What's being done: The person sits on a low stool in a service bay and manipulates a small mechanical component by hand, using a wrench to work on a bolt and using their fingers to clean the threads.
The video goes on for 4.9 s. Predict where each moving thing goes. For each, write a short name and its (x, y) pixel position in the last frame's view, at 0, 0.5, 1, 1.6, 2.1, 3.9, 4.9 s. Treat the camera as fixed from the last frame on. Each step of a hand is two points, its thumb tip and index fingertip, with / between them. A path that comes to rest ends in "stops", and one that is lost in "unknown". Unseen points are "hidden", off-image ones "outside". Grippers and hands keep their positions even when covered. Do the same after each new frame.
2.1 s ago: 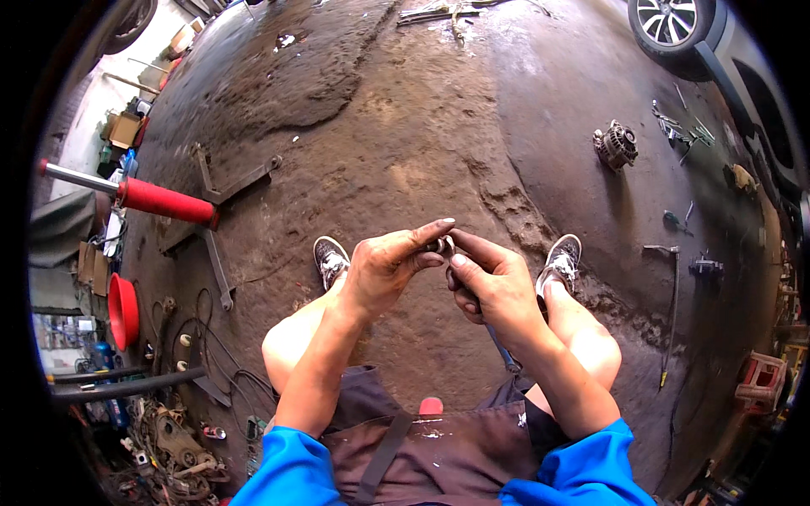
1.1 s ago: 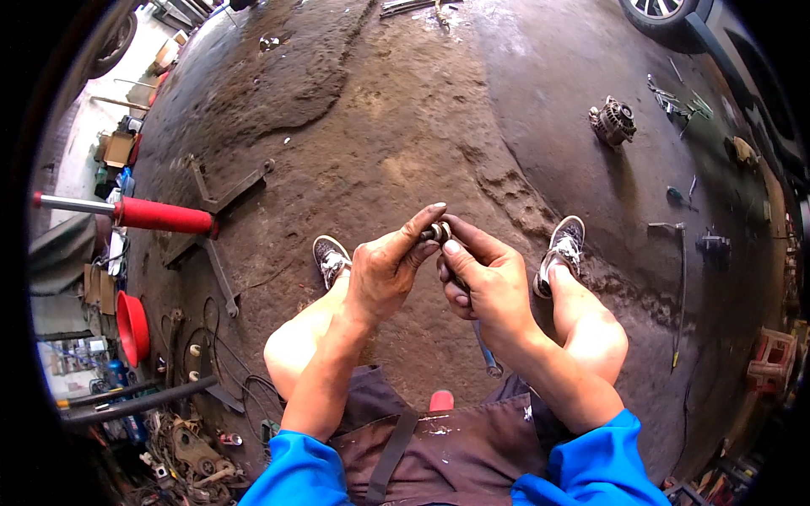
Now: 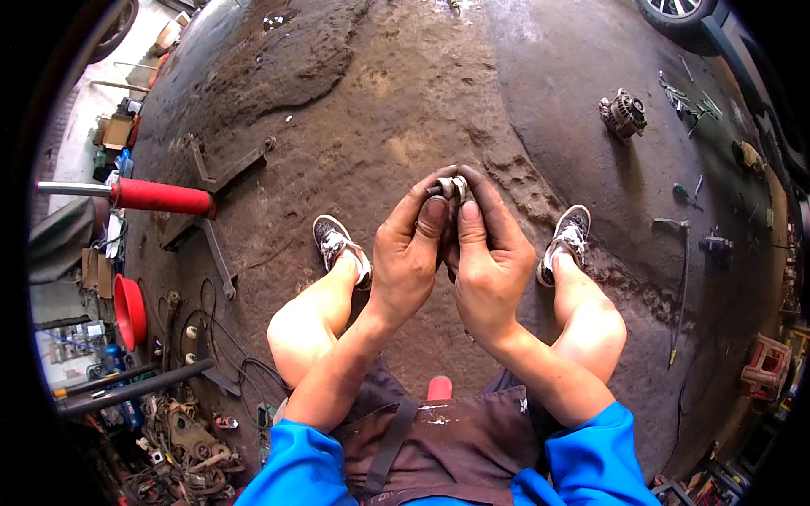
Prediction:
small metal bolt with nut: (447, 188) (441, 183) (446, 179) (444, 232) hidden (448, 236) (421, 195)
steel combination wrench: (458, 247) (450, 240) (453, 234) (470, 259) (498, 298) (484, 271) (438, 248)
steel ratcheting wrench: hidden hidden hidden (401, 264) (399, 311) (414, 262) (403, 252)
left hand: (441, 201)/(449, 171) (431, 195)/(451, 183) (431, 181)/(457, 191) (419, 229)/(424, 257) (434, 318)/(435, 305) (446, 246)/(449, 226) (413, 206)/(430, 180)
right hand: (469, 203)/(469, 173) (459, 200)/(466, 169) (460, 199)/(467, 165) (450, 253)/(449, 217) (461, 318)/(451, 307) (461, 252)/(463, 241) (446, 231)/(437, 266)

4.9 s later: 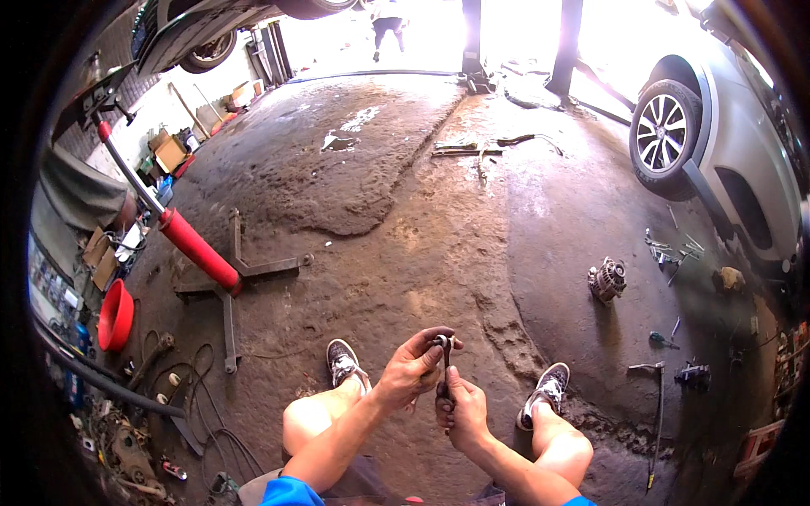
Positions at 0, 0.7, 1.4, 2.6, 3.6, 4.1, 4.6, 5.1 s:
small metal bolt with nut: (443, 342) (475, 327) (482, 319) (465, 420) (474, 409) (451, 435) (436, 394) (456, 444)
steel combination wrench: (447, 379) (469, 365) (481, 364) (499, 424) (490, 434) (483, 430) (438, 431) (490, 433)
steel ratcheting wrench: (424, 377) (456, 358) (460, 351) (433, 432) (440, 429) (420, 443) (413, 418) (423, 457)
left hand: (438, 348)/(451, 333) (460, 348)/(459, 366) (460, 345)/(469, 359) (444, 427)/(436, 430) (445, 424)/(439, 440) (433, 439)/(423, 442) (420, 408)/(419, 422) (426, 455)/(417, 467)
right hand: (455, 368)/(444, 392) (479, 354)/(466, 376) (483, 351)/(474, 362) (483, 429)/(487, 428) (486, 430)/(482, 418) (482, 430)/(485, 428) (433, 440)/(437, 433) (491, 427)/(489, 421)

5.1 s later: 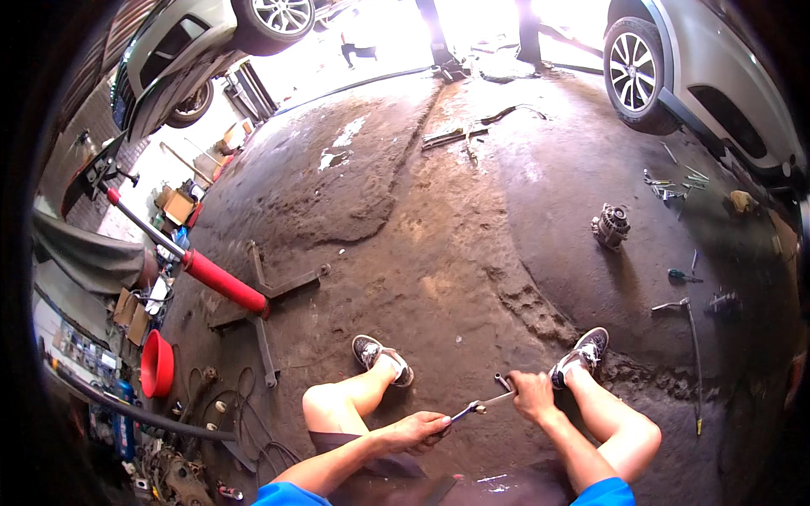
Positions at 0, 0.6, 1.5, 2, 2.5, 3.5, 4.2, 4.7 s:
small metal bolt with nut: (478, 407) (482, 400) (480, 409) (459, 399) (471, 401) (463, 389) (468, 393) (465, 416)
steel combination wrench: (514, 393) (522, 402) (527, 409) (515, 399) (494, 431) (494, 425) (489, 429) (513, 417)
steel ratcheting wrench: (445, 423) (450, 426) (465, 432) (446, 428) (450, 426) (446, 424) (451, 424) (434, 438)
left hand: (448, 420)/(442, 434) (450, 416)/(454, 431) (474, 392)/(488, 402) (454, 392)/(465, 395) (468, 404)/(473, 393) (453, 389)/(465, 388) (461, 395)/(471, 387) (458, 418)/(466, 421)
right hand: (514, 387)/(511, 381) (491, 410)/(497, 398) (484, 416)/(489, 395) (469, 402)/(490, 396) (472, 400)/(471, 415) (475, 402)/(471, 385) (474, 404)/(472, 389) (474, 421)/(467, 406)

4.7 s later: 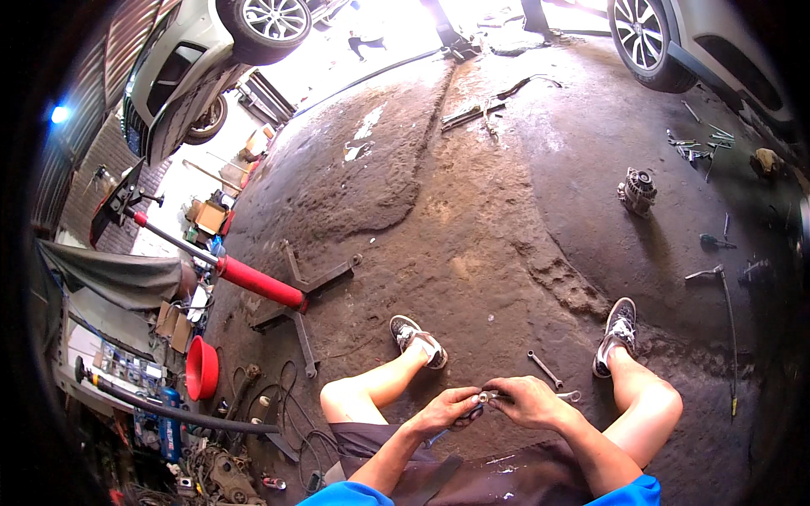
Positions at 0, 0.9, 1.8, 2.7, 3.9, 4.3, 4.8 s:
small metal bolt with nut: (486, 397) (487, 377) (482, 375) (496, 375) (504, 379) (501, 384) (491, 382)
steel combination wrench: (534, 397) (517, 400) (523, 382) (521, 400) (524, 389) (522, 403) (519, 393)
steel ratcheting wrench: (456, 420) (477, 412) (459, 396) (474, 390) (469, 384) (468, 385) (452, 387)
left hand: (479, 399)/(488, 402) (482, 380)/(491, 374) (471, 376)/(474, 364) (487, 379)/(488, 360) (498, 383)/(503, 369) (494, 374)/(492, 381) (480, 363)/(478, 386)
right hand: (494, 402)/(487, 386) (496, 385)/(496, 369) (491, 372)/(498, 378) (503, 387)/(504, 367) (506, 387)/(500, 385) (508, 394)/(506, 375) (492, 388)/(493, 387)

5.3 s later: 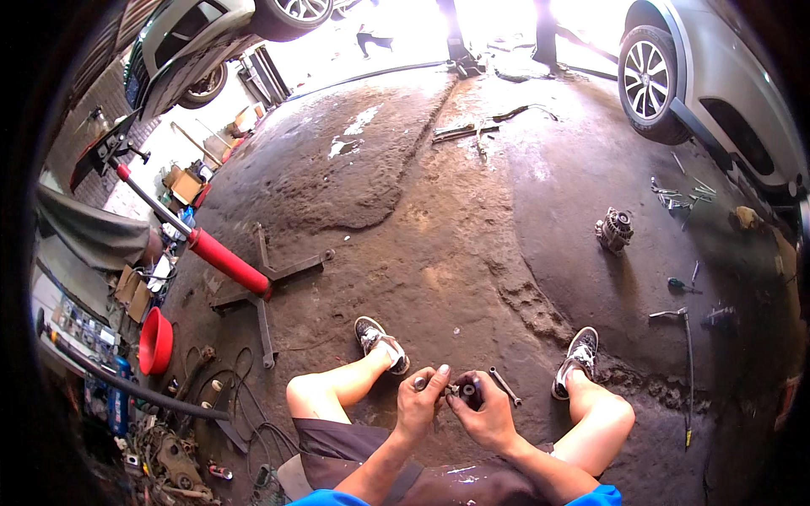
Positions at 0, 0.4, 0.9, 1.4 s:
small metal bolt with nut: (452, 388) (457, 392) (464, 394) (469, 398)
steel combination wrench: (473, 402) (477, 418) (484, 418) (488, 420)
steel ratcheting wrench: (418, 391) (421, 400) (432, 406) (435, 408)
left hand: (444, 368)/(444, 390) (447, 377)/(446, 398) (458, 385)/(455, 399) (464, 392)/(459, 397)
right hand: (452, 390)/(460, 381) (454, 391)/(459, 387) (474, 389)/(474, 390) (479, 389)/(477, 390)

